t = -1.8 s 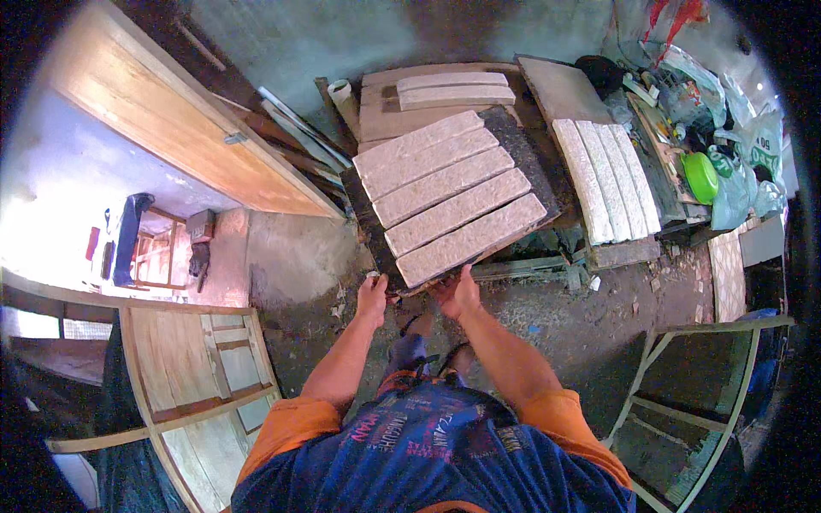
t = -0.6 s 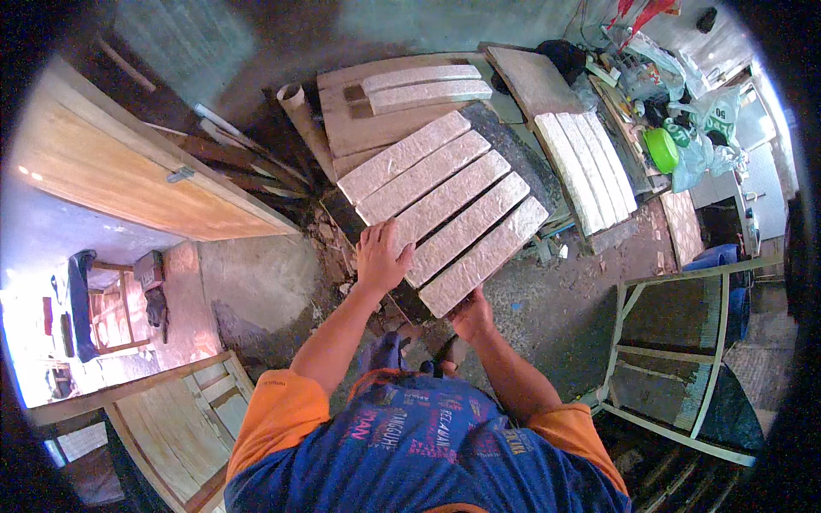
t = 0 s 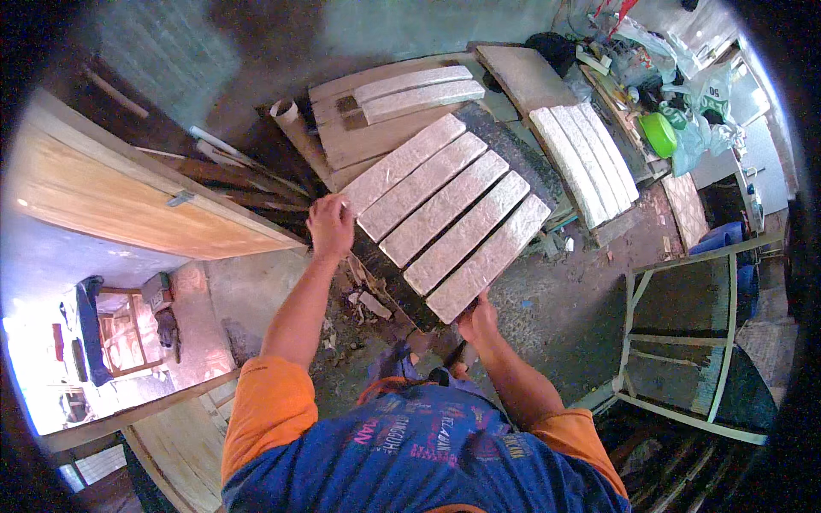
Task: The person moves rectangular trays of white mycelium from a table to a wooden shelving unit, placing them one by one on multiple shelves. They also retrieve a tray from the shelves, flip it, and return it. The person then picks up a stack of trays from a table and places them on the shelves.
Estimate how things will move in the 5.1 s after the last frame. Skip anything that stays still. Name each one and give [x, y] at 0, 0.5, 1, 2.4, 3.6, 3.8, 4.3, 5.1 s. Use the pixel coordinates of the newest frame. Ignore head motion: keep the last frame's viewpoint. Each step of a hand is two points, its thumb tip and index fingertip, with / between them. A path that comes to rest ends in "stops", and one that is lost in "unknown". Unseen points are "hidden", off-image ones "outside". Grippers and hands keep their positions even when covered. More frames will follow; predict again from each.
black tray of five white mycelium blocks: [443, 213] [443, 212] [445, 212] [444, 235] [457, 241] [474, 253] [566, 334] [648, 404]
left hand: [351, 212]/[344, 197] [380, 228]/[368, 208] [430, 193]/[416, 170] [327, 217]/[333, 234] [329, 225]/[344, 231] [343, 229]/[359, 235] [471, 264]/[478, 275] [650, 325]/[641, 337]
right hand: [485, 286]/[464, 280] [484, 285]/[464, 281] [484, 288]/[463, 284] [495, 309]/[477, 302] [506, 306]/[488, 302] [517, 322]/[498, 315] [572, 409]/[561, 397] [607, 465]/[610, 450]

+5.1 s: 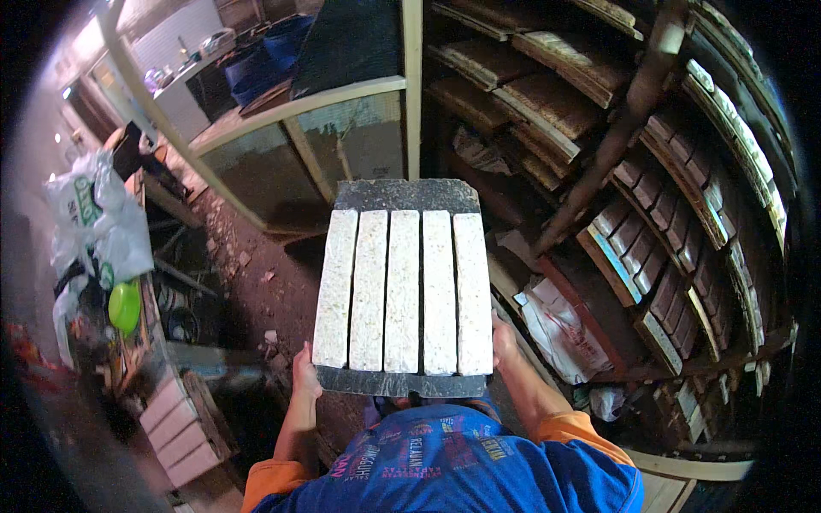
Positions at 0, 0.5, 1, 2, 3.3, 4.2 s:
black tray of five white mycelium blocks: [403, 287] [446, 232] [459, 192] [463, 178] [465, 186] [451, 185]
left hand: [307, 341]/[325, 341] [349, 270]/[366, 275] [372, 207]/[381, 217] [386, 180]/[403, 196] [384, 199]/[402, 208] [393, 177]/[402, 188]
right hand: [493, 309]/[472, 311] [513, 270]/[496, 272] [510, 246]/[498, 246] [504, 235]/[495, 233] [480, 260]/[482, 257] [490, 235]/[488, 231]

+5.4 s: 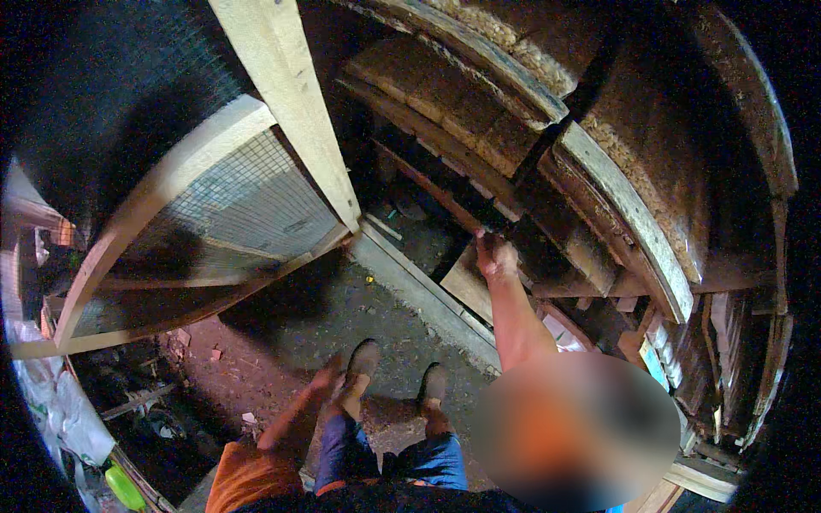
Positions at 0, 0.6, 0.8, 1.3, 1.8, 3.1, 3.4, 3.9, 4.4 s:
black tray of five white mycelium blocks: [452, 180] [440, 152] [439, 145] [442, 151] [449, 154] hidden hidden hidden hidden
left hand: [345, 365]/[347, 353] [292, 369]/[297, 367] [293, 364]/[297, 361] [289, 380]/[292, 382] [285, 368]/[292, 371] [370, 351]/[362, 351] [400, 370]/[392, 357] [475, 376]/[464, 368] [480, 374]/[468, 363]
right hand: [502, 234]/[496, 227] [474, 198]/[469, 191] [474, 189]/[470, 181] [467, 212]/[478, 201] [451, 232]/[455, 229] [442, 480]/[435, 482] [408, 506]/[406, 503] outside/[387, 512] outside/[382, 512]

